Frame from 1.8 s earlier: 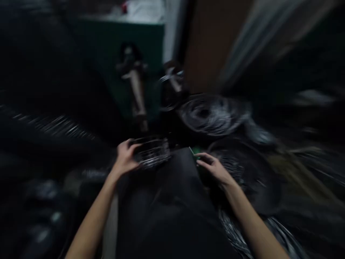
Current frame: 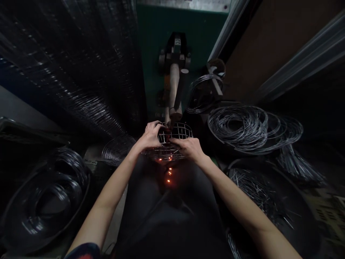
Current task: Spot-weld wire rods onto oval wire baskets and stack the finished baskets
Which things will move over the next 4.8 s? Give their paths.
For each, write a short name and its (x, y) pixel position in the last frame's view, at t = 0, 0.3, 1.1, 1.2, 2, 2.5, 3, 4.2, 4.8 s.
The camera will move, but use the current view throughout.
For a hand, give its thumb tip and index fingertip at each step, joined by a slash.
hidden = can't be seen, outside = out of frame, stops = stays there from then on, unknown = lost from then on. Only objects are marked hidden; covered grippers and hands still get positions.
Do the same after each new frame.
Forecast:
oval wire basket: (169, 141) (168, 137) (170, 130) (170, 128) (168, 129) (166, 149) (170, 149) (171, 138) (168, 132)
oval metal grid welding jig: (171, 142) (169, 139) (170, 133) (170, 131) (169, 132) (168, 152) (173, 150) (172, 140) (168, 135)
short bent wire rod: hidden hidden hidden hidden hidden (176, 160) (171, 149) (170, 135) hidden
left hand: (166, 148)/(166, 128) (166, 142)/(165, 124) (164, 135)/(164, 114) (163, 137)/(159, 111) (155, 139)/(146, 116) (160, 158)/(158, 134) (167, 157)/(167, 141) (168, 143)/(165, 126) (166, 132)/(163, 112)
right hand: (174, 144)/(169, 140) (176, 139)/(170, 135) (178, 127)/(178, 127) (187, 128)/(185, 129) (200, 180)/(196, 178) (180, 167)/(178, 166) (175, 157)/(170, 149) (175, 140)/(169, 136) (177, 129)/(177, 129)

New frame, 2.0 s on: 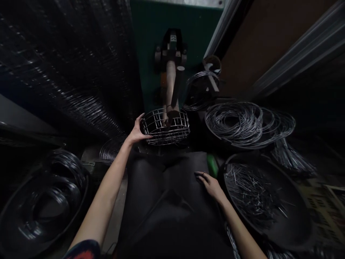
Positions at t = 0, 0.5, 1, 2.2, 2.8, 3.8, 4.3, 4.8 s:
oval wire basket: (165, 127) (164, 147) (169, 146) (169, 136) (165, 130) (165, 125) (167, 133) (169, 143)
oval metal grid welding jig: (167, 129) (166, 149) (171, 148) (170, 138) (166, 133) (165, 127) (167, 135) (170, 145)
short bent wire rod: hidden (175, 157) (169, 146) (168, 132) hidden hidden hidden hidden
left hand: (153, 137)/(143, 115) (158, 156)/(156, 132) (166, 154)/(165, 139) (166, 140)/(162, 124) (164, 130)/(160, 110) (156, 138)/(145, 115) unknown
right hand: (199, 176)/(195, 174) (179, 164)/(177, 162) (174, 154)/(168, 147) (173, 138)/(167, 134) (174, 127)/(175, 126) (224, 180)/(226, 178) (239, 178)/(237, 176) unknown

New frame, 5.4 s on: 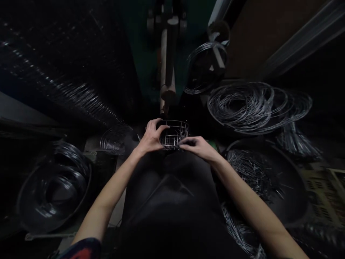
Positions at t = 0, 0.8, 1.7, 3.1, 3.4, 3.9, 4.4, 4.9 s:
oval wire basket: (169, 135) (163, 131) (164, 128) (161, 120) (154, 130) (161, 138) (161, 130) (163, 126)
oval metal grid welding jig: (171, 137) (165, 132) (166, 130) (162, 122) (157, 133) (164, 139) (164, 131) (164, 131)
short bent wire rod: (177, 143) (166, 133) (165, 124) hidden hidden hidden hidden hidden
short bent wire rod: hidden hidden hidden hidden (173, 141) (164, 138) (166, 130) hidden
left hand: (170, 145)/(169, 126) (165, 141)/(162, 121) (162, 133)/(159, 111) (152, 129)/(138, 106) (153, 139)/(148, 116) (162, 144)/(162, 128) (163, 136)/(163, 120) (163, 134)/(162, 117)
right hand: (182, 147)/(181, 146) (173, 139)/(166, 136) (170, 129)/(165, 124) (193, 155)/(194, 157) (179, 149)/(178, 144) (168, 145)/(164, 139) (172, 135)/(166, 131) (171, 132)/(167, 130)

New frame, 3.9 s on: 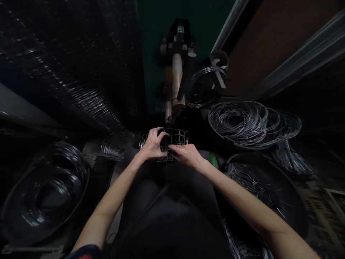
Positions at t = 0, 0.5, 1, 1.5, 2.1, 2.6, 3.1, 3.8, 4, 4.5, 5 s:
oval wire basket: (166, 145) (167, 137) (168, 134) (169, 137) (170, 135) (169, 132) (168, 130) (165, 125) (163, 126) (165, 126) (114, 158)
oval metal grid welding jig: (169, 147) (170, 139) (170, 139) (170, 139) (171, 137) (170, 135) (168, 134) (166, 129) (164, 129) (169, 129) (174, 138)
short bent wire rod: (168, 146) (171, 138) hidden hidden hidden hidden hidden hidden hidden hidden hidden
left hand: (166, 152)/(168, 136) (168, 144)/(169, 129) (168, 142)/(168, 126) (169, 141)/(165, 122) (170, 142)/(167, 122) (169, 137)/(167, 116) (169, 132)/(166, 111) (161, 117)/(155, 98) (154, 110)/(156, 104) (165, 123)/(165, 123) (110, 129)/(111, 129)
right hand: (172, 153)/(168, 147) (176, 144)/(171, 139) (176, 141)/(171, 139) (176, 141)/(170, 136) (178, 141)/(172, 138) (176, 136)/(170, 132) (179, 129)/(177, 128) (185, 111)/(182, 108) (181, 108)/(177, 108) (181, 104)/(179, 105) (194, 131)/(187, 132)

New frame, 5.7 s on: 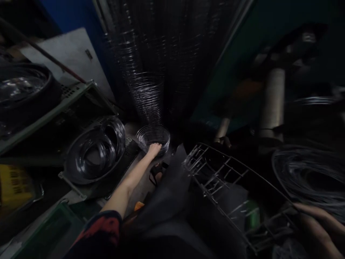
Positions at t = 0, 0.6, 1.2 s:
oval wire basket: (153, 138) (160, 137) (160, 137)
oval metal grid welding jig: (240, 198) (202, 191) (208, 192)
thin oval wire ring: hidden (332, 117) (330, 181)
left hand: (161, 150)/(159, 147) (188, 161)/(189, 157) (193, 161)/(192, 153)
right hand: (296, 210)/(278, 193) (337, 136)/(330, 133) outside

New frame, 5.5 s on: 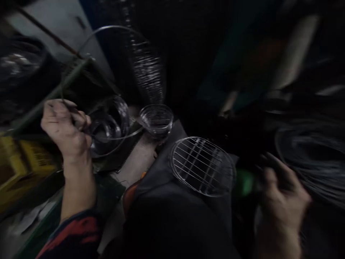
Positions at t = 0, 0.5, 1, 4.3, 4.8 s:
oval metal grid welding jig: (204, 167) (205, 165) (202, 165) (221, 145) (221, 145)
thin oval wire ring: (107, 90) (206, 162) (204, 163) hidden hidden
left hand: (70, 105)/(84, 110) (197, 133)/(196, 134) (181, 144)/(182, 138) unknown

